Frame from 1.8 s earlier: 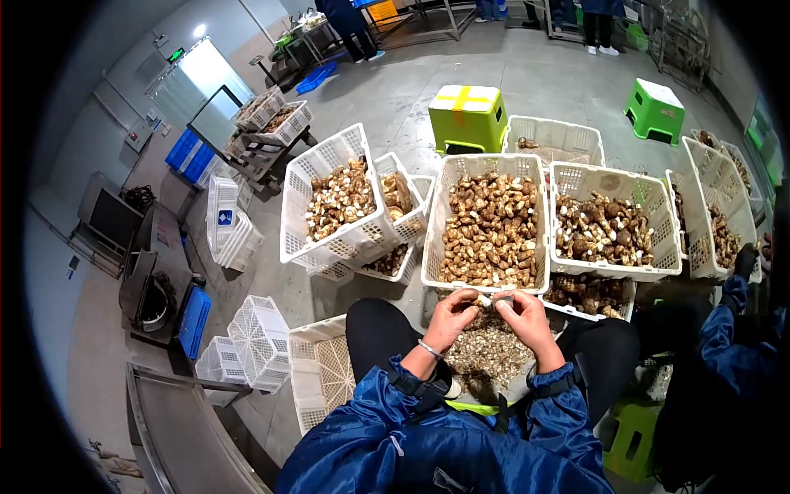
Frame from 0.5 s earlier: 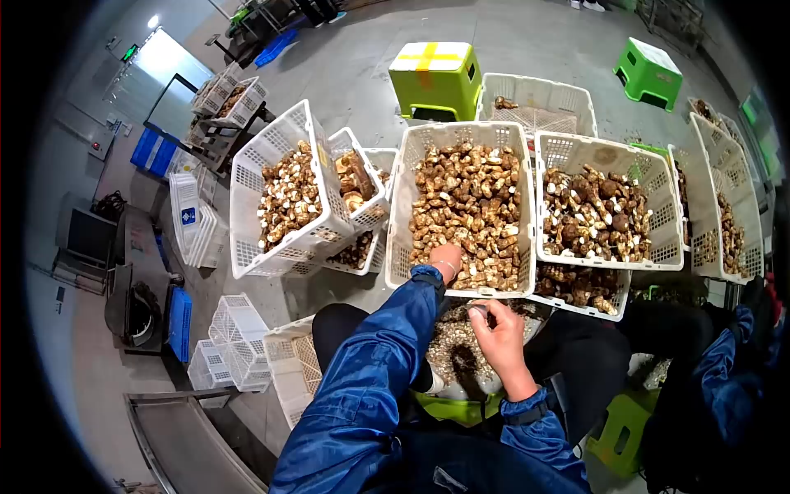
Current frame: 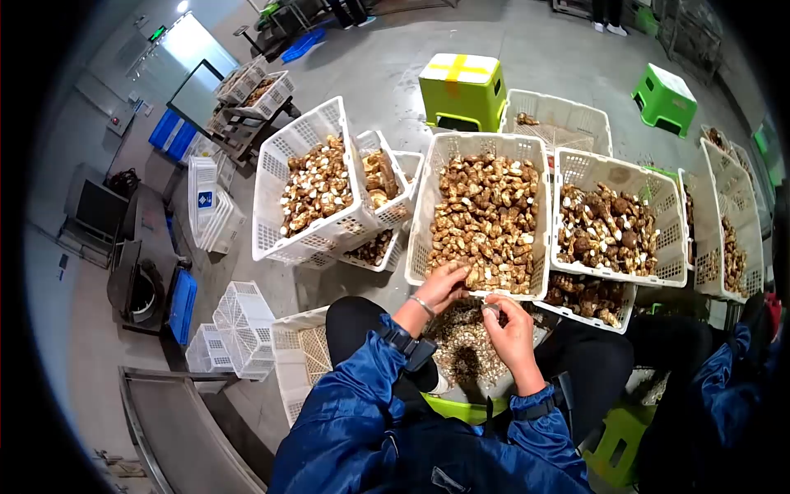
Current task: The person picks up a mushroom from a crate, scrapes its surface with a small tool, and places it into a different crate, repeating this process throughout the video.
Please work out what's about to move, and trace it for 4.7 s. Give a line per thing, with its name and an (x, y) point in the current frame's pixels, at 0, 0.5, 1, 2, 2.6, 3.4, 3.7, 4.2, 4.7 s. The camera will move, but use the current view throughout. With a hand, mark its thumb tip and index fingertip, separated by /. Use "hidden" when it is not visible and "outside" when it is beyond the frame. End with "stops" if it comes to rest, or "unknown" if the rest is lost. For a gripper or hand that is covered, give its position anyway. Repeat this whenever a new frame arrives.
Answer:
small scraping blade: (491, 306) (486, 315) (486, 330) (479, 333) (482, 329) (481, 329) (487, 322) (509, 305) (499, 295)
small brown mushroom: (470, 275) (470, 311) (467, 328) (468, 326) (470, 323) (465, 328) (462, 330) hidden hidden
left hand: (467, 267)/(471, 269) (461, 316)/(468, 305) (461, 338)/(466, 324) (456, 328)/(467, 315) (461, 329)/(471, 319) (452, 321)/(465, 325) (450, 320)/(465, 323) (405, 214)/(410, 210) (456, 263)/(456, 260)
right hand: (489, 311)/(492, 303) (486, 321)/(486, 314) (484, 334)/(482, 328) (480, 336)/(478, 328) (481, 332)/(480, 328) (479, 334)/(477, 329) (485, 326)/(483, 322) (506, 311)/(506, 312) (497, 297)/(498, 295)

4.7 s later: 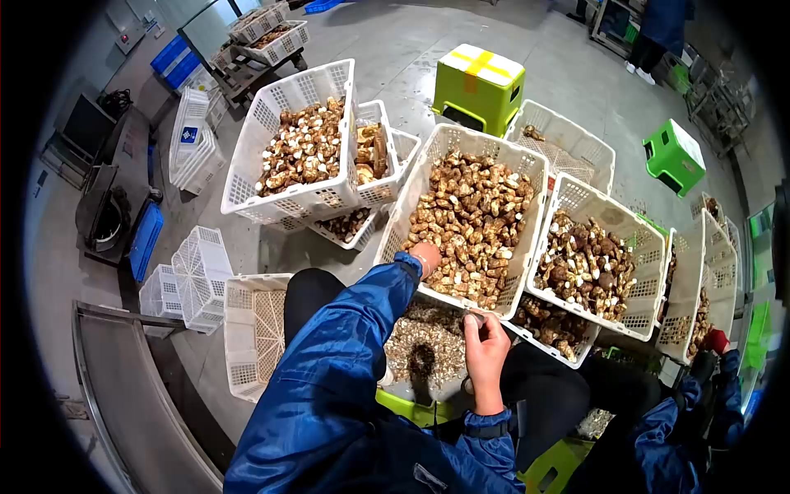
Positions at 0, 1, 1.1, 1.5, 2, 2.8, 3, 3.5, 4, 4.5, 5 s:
small scraping blade: (473, 315) (466, 334) (465, 335) (459, 346) (452, 343) (462, 338) (459, 340) (452, 342) (457, 340) (451, 343) (440, 336)
small brown mushroom: hidden (444, 329) (444, 332) (444, 333) (446, 330) (440, 334) (442, 331) (441, 331) (437, 335) (429, 337) hidden
left hand: (429, 261)/(429, 257) (436, 337)/(441, 321) (434, 340)/(439, 324) (440, 341)/(444, 329) (435, 333)/(441, 322) (431, 326)/(444, 329) (431, 329)/(444, 325) (435, 331)/(443, 326) (429, 323)/(436, 334) (427, 324)/(432, 335) (336, 187)/(352, 186)
right hand: (471, 317)/(471, 314) (460, 334)/(459, 328) (458, 337)/(457, 335) (461, 348)/(462, 335) (452, 344)/(455, 335) (460, 343)/(458, 337) (457, 344)/(457, 337) (451, 345)/(453, 338) (453, 346)/(451, 340) (448, 348)/(442, 341) (441, 339)/(441, 330)

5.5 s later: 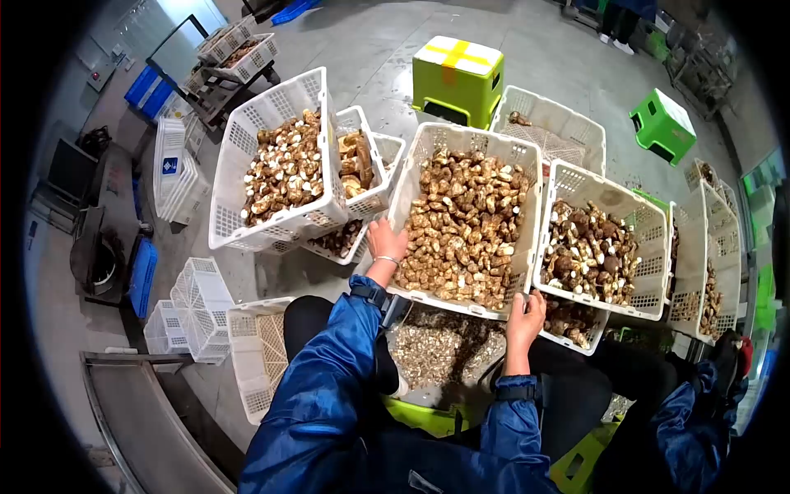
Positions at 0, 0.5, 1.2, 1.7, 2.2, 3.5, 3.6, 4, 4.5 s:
white plastic crate of mushrooms: (464, 220) (464, 220) (458, 208) (448, 259) (454, 254) (454, 238) stops
small scraping blade: (523, 300) (536, 291) (581, 357) (559, 343) (550, 365) (532, 307) (533, 304) (511, 296) hidden
left hand: (404, 231)/(383, 220) (403, 226)/(392, 230) (334, 263)/(334, 268) (338, 284)/(353, 302) (332, 298)/(349, 303) (382, 227)/(379, 245) (387, 221)/(379, 237) (433, 241)/(429, 234) (460, 272)/(458, 260)
right hand: (519, 296)/(524, 296) (535, 284)/(530, 291) (584, 358)/(569, 353) (557, 347)/(548, 342) (553, 363)/(541, 361) (533, 306)/(527, 305) (532, 300)/(525, 300) (509, 298)/(510, 304) (471, 381)/(480, 383)

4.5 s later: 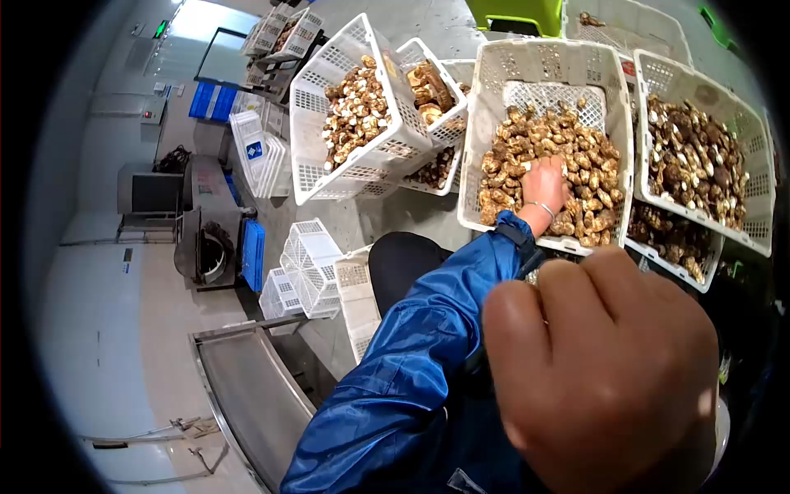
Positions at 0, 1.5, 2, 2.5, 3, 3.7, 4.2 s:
small scraping blade: hidden (546, 334) (560, 327) (548, 322) (552, 321) (520, 337) (544, 337)
long brown mushroom: hidden (513, 324) (530, 312) (521, 317) (518, 317) (485, 360) (491, 328)
left hand: (560, 184)/(555, 169) (507, 338)/(512, 311) (512, 324)/(519, 305) (521, 333)/(516, 300) (517, 328)/(513, 312) (481, 371)/(477, 362) (484, 340)/(492, 314)
right hand: (542, 306)/(550, 308) (539, 341)/(539, 324) (553, 331)/(550, 321) (545, 327)/(549, 310) (552, 324)/(553, 311) (518, 345)/(519, 330) (535, 344)/(534, 329)

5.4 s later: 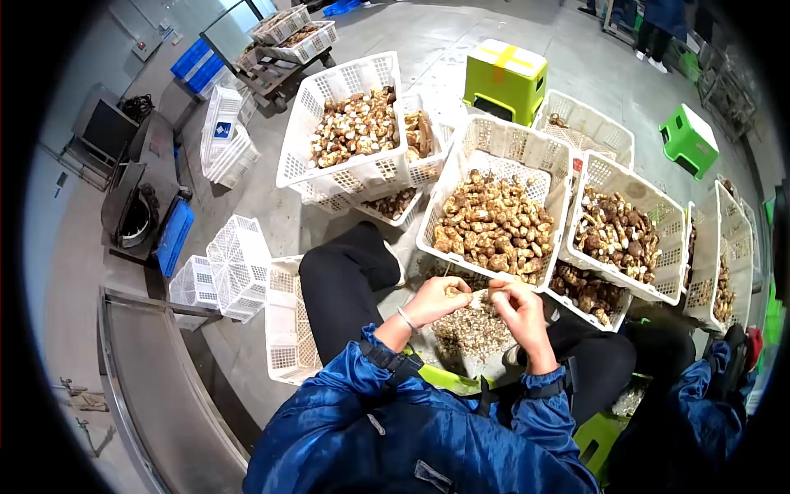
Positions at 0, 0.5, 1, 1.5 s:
small scraping blade: (496, 291) (519, 281) (510, 281) (526, 275)
long brown mushroom: (470, 294) (375, 155) hidden hidden
left hand: (470, 298)/(468, 298) (370, 158)/(364, 150) (482, 214)/(479, 206) (502, 272)/(505, 262)
right hand: (496, 295)/(495, 291) (517, 283)/(516, 288) (509, 284)/(513, 289) (525, 279)/(525, 278)

